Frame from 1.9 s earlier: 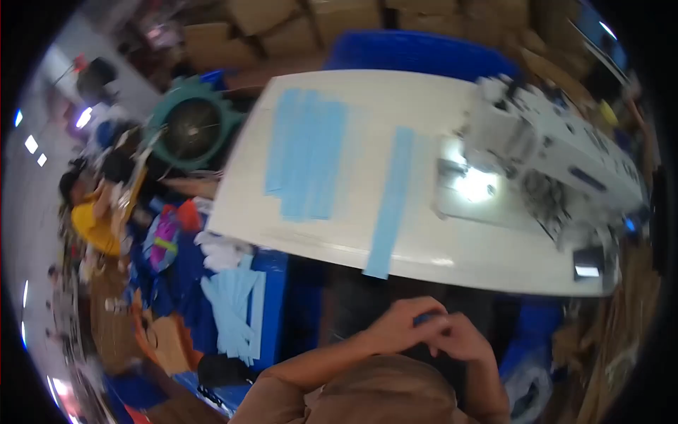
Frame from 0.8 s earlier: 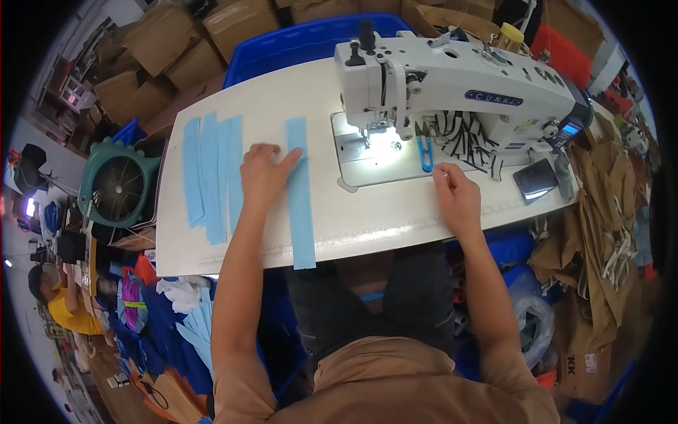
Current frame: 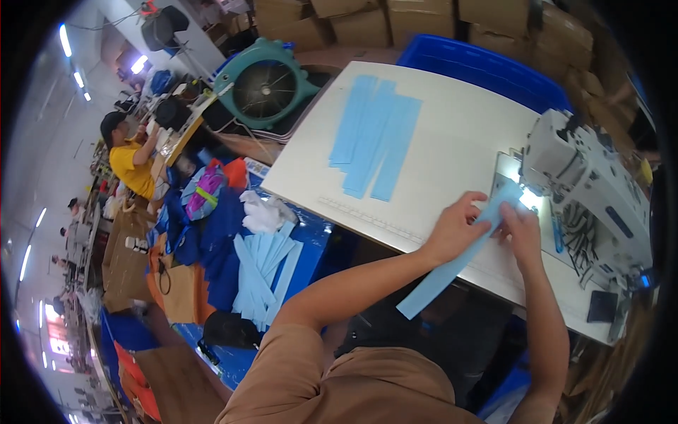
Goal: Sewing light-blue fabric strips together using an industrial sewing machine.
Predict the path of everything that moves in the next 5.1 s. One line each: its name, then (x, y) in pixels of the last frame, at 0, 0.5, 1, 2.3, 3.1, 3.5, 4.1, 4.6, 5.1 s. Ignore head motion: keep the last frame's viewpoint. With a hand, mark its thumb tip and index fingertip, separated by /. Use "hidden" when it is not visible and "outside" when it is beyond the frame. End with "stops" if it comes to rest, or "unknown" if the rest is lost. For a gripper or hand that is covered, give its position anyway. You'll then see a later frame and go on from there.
light-blue fabric strip: (464, 254) (469, 268) (448, 255) (472, 243) (469, 238) (473, 240) (470, 236) (476, 239) (470, 238)
left hand: (490, 223)/(485, 215) (499, 213)/(492, 222) (498, 206)/(490, 210) (488, 201)/(487, 205) (493, 202)/(490, 207) (491, 198)/(490, 204) (484, 196)/(486, 203) (489, 196)/(486, 206) (490, 203)/(486, 209)
right hand: (500, 208)/(496, 213) (512, 218)/(511, 224) (513, 205)/(512, 215) (499, 207)/(500, 208) (498, 208)/(499, 200) (499, 211)/(498, 199) (497, 215)/(494, 200) (503, 209)/(500, 205) (495, 213)/(491, 220)

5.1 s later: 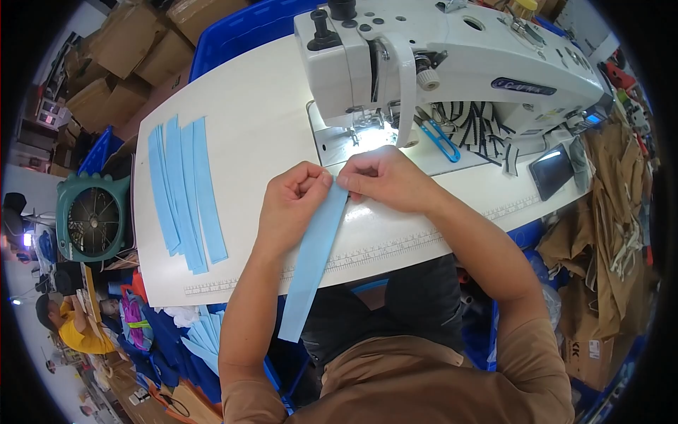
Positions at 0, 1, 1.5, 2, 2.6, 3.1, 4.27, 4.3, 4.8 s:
right hand: (340, 183)/(344, 190) (339, 180)/(347, 192) (341, 179)/(350, 189) (339, 175)/(339, 175) (340, 180)/(326, 169) (341, 179)/(334, 172) (340, 186)/(344, 194) (340, 184)/(345, 194) (341, 186)/(349, 197)

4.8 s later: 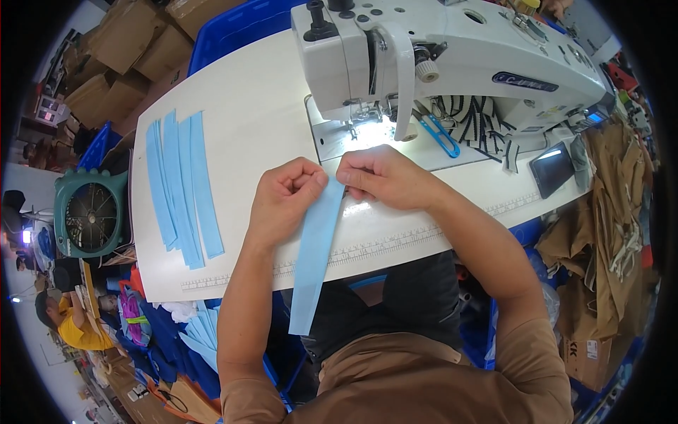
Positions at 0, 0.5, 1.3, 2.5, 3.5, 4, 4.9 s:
light-blue fabric strip: (314, 253) (313, 254) (312, 255) (314, 258) (311, 253) (305, 254) (321, 189)
left hand: (324, 178)/(322, 182) (322, 175)/(323, 180) (323, 174)/(322, 181) (326, 174)/(324, 181) (319, 172)/(319, 178) (322, 171)/(323, 178) (320, 163)/(315, 158)

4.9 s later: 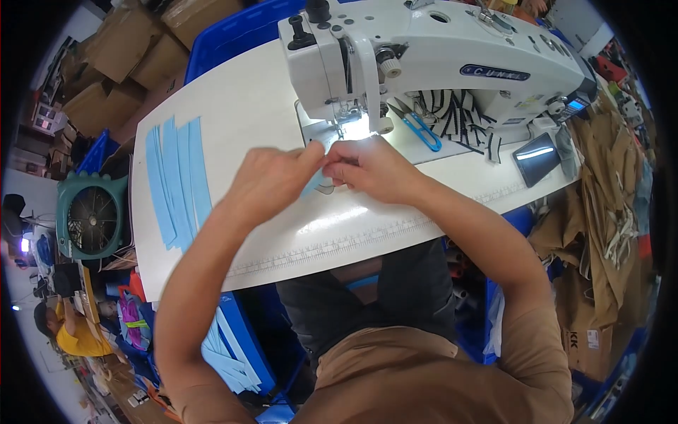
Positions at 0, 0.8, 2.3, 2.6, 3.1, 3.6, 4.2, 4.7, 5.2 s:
light-blue fabric strip: (310, 185) (276, 176) (266, 174) (267, 168) (268, 168) (270, 169) (268, 163) stops
left hand: (309, 161)/(305, 157) (344, 178)/(348, 172) (339, 163)/(338, 152) (336, 161)/(337, 149) (335, 160)/(336, 150) (339, 161)/(339, 150) (336, 159)/(338, 148) (335, 161)/(336, 151) (337, 166)/(341, 155)
right hand: (329, 174)/(334, 176) (356, 158)/(352, 151) stops

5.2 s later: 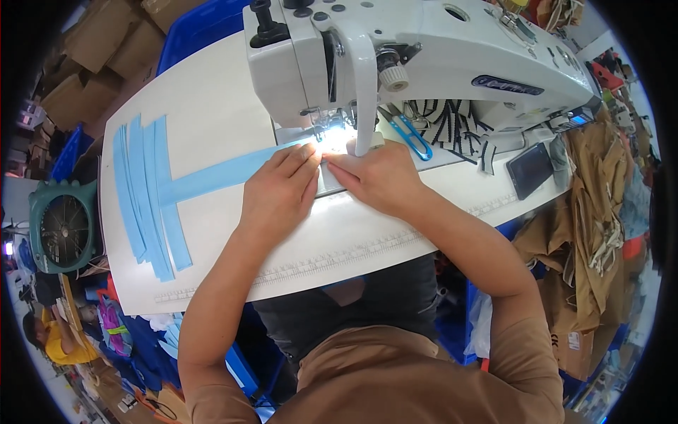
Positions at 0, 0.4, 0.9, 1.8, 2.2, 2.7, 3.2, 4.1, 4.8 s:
light-blue fabric strip: (242, 169) (240, 170) (238, 172) (237, 167) (238, 163) (238, 154) (236, 158) (235, 153) (232, 150)
left hand: (313, 173)/(318, 160) (311, 176)/(313, 163) (311, 176)/(315, 162) (312, 172)/(317, 158) (312, 167)/(318, 154) (311, 161)/(312, 152) (312, 162)/(311, 152) (308, 156)/(308, 136) (191, 180)/(189, 174)
right hand: (336, 168)/(331, 161) (334, 173)/(334, 165) (331, 175)/(338, 166) (333, 170)/(334, 164) (334, 165)/(333, 160) (334, 163)/(331, 156) (336, 167)/(333, 159) (344, 155)/(350, 156) (341, 150)/(348, 155)

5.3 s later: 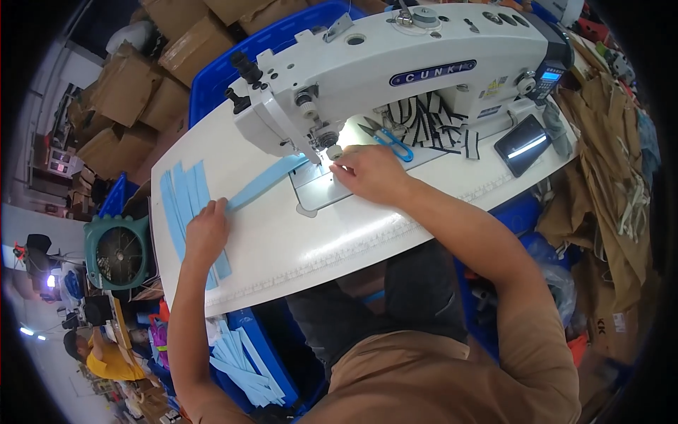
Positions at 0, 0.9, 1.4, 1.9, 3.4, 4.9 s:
light-blue fabric strip: (260, 184) (313, 202) (300, 187) (259, 182) (314, 212) (316, 212)
left hand: (220, 220)/(221, 204) (352, 229)/(355, 229) (339, 212)/(334, 203) (286, 204)/(280, 204) (313, 183)/(320, 183) (314, 178)/(319, 183)
right hand: (336, 168)/(340, 172) (335, 170)/(344, 173) (328, 168)/(346, 173) (331, 169)/(342, 174) (323, 171)/(332, 174) (328, 181)/(344, 186)

